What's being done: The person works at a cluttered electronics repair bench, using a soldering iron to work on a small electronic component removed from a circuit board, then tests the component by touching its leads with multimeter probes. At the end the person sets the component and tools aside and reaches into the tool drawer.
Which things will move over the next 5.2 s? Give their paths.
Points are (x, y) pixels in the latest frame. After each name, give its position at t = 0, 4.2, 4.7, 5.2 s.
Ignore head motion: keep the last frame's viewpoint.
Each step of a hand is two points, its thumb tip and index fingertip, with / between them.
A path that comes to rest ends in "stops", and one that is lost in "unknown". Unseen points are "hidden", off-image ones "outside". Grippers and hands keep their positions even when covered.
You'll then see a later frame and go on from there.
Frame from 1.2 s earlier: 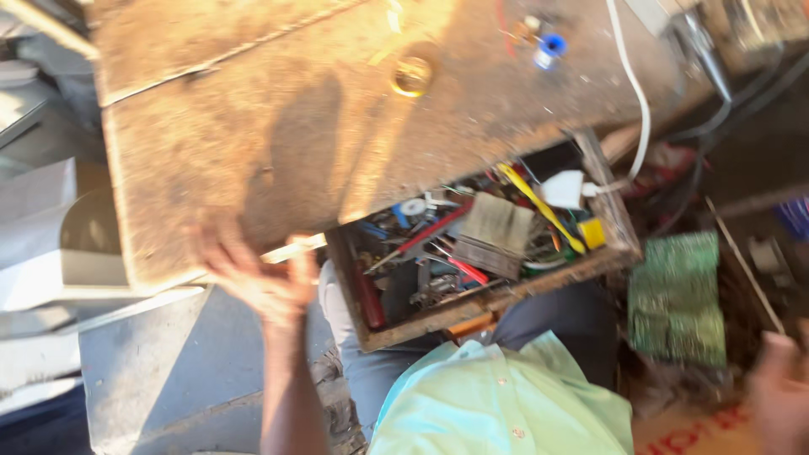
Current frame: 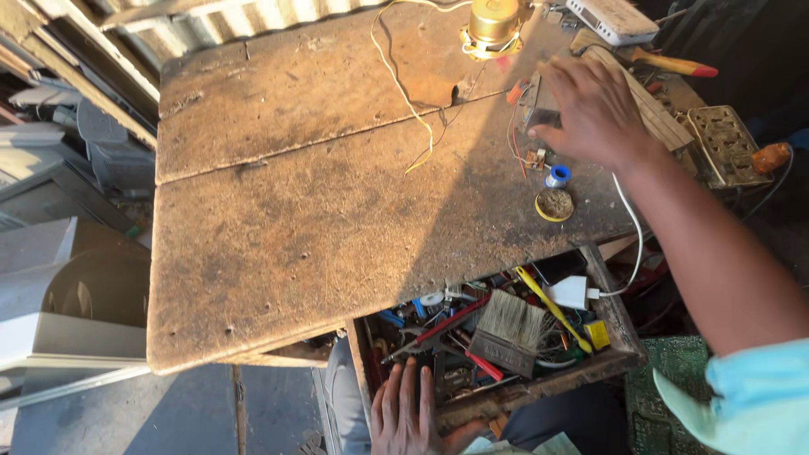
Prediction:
right hand: (532, 133)/(543, 61) outside unknown

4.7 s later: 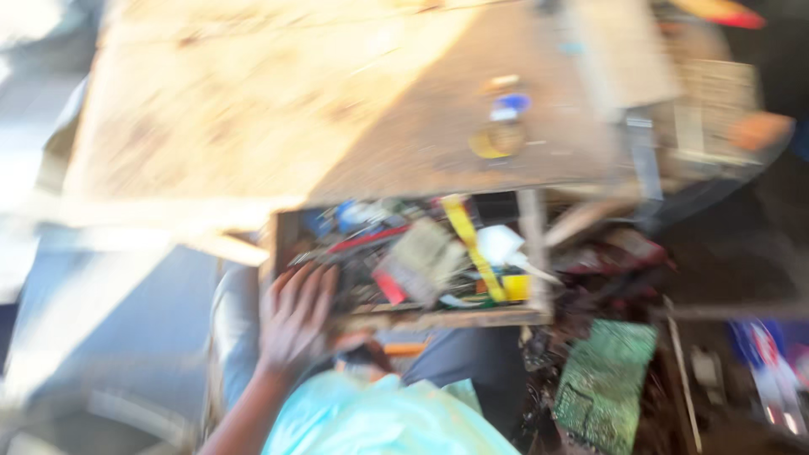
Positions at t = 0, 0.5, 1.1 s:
left hand: (364, 333)/(325, 272) (362, 333)/(314, 271) (314, 304)/(287, 259)

